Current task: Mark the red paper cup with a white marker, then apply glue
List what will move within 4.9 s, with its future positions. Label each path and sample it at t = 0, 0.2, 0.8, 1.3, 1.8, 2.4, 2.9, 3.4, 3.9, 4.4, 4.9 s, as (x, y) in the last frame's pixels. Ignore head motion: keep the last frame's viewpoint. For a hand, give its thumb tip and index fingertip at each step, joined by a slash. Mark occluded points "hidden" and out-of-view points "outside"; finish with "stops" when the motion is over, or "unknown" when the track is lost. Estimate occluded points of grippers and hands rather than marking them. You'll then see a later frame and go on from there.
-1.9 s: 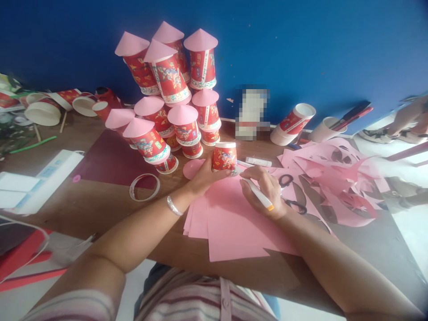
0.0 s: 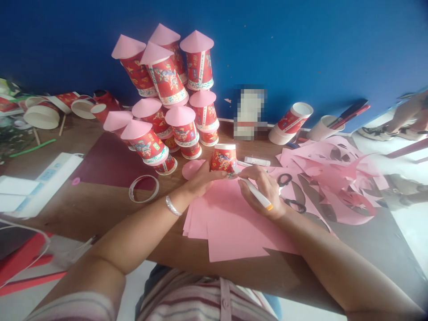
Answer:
left hand: (231, 172)/(233, 163) (232, 173)/(234, 163) (233, 172)/(233, 162) (233, 172)/(232, 163) (232, 173)/(233, 161) (231, 172)/(233, 163) (232, 173)/(234, 163) (232, 173)/(233, 162) (232, 172)/(232, 166) (237, 174)/(226, 157) (239, 176)/(225, 158)

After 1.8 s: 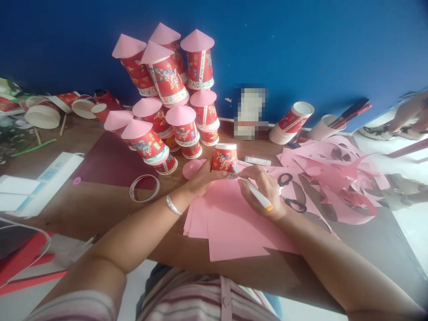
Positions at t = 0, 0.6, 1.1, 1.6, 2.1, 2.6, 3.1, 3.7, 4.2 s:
left hand: (232, 172)/(233, 160) (232, 172)/(233, 163) (233, 172)/(234, 163) (233, 172)/(234, 162) (232, 171)/(232, 166) (238, 173)/(226, 157) stops

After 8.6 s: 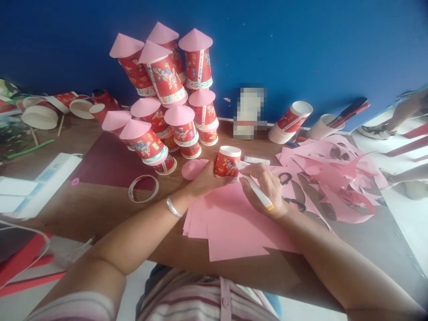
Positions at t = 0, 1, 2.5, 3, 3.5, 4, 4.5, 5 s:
left hand: (240, 178)/(236, 163) (239, 179)/(233, 161) (239, 176)/(235, 168) (239, 176)/(236, 167) (236, 174)/(235, 166) (229, 168)/(227, 151) (231, 168)/(226, 152) (232, 172)/(228, 159)
right hand: (242, 176)/(240, 175) (241, 177)/(238, 175) (242, 177)/(238, 174) (241, 177)/(237, 173) (243, 176)/(240, 171) (242, 176)/(239, 171) (239, 182)/(236, 173) (237, 185)/(233, 177)

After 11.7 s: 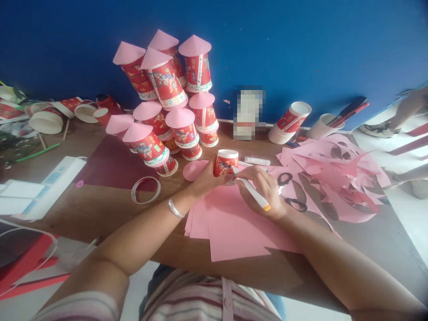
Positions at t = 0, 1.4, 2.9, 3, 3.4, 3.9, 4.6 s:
white pen-like craft tool with orange end: (254, 193) (251, 188) (254, 204) (254, 203) (254, 201) (257, 198) (256, 198)
left hand: (238, 176)/(233, 170) (223, 168)/(228, 158) (225, 169)/(226, 154) (225, 169)/(226, 154) (233, 175)/(230, 163) stops
right hand: (239, 179)/(234, 177) (240, 180)/(235, 173) (236, 196)/(230, 183) (237, 195)/(231, 182) (237, 192)/(229, 179) (240, 184)/(238, 182) (240, 182)/(237, 183)

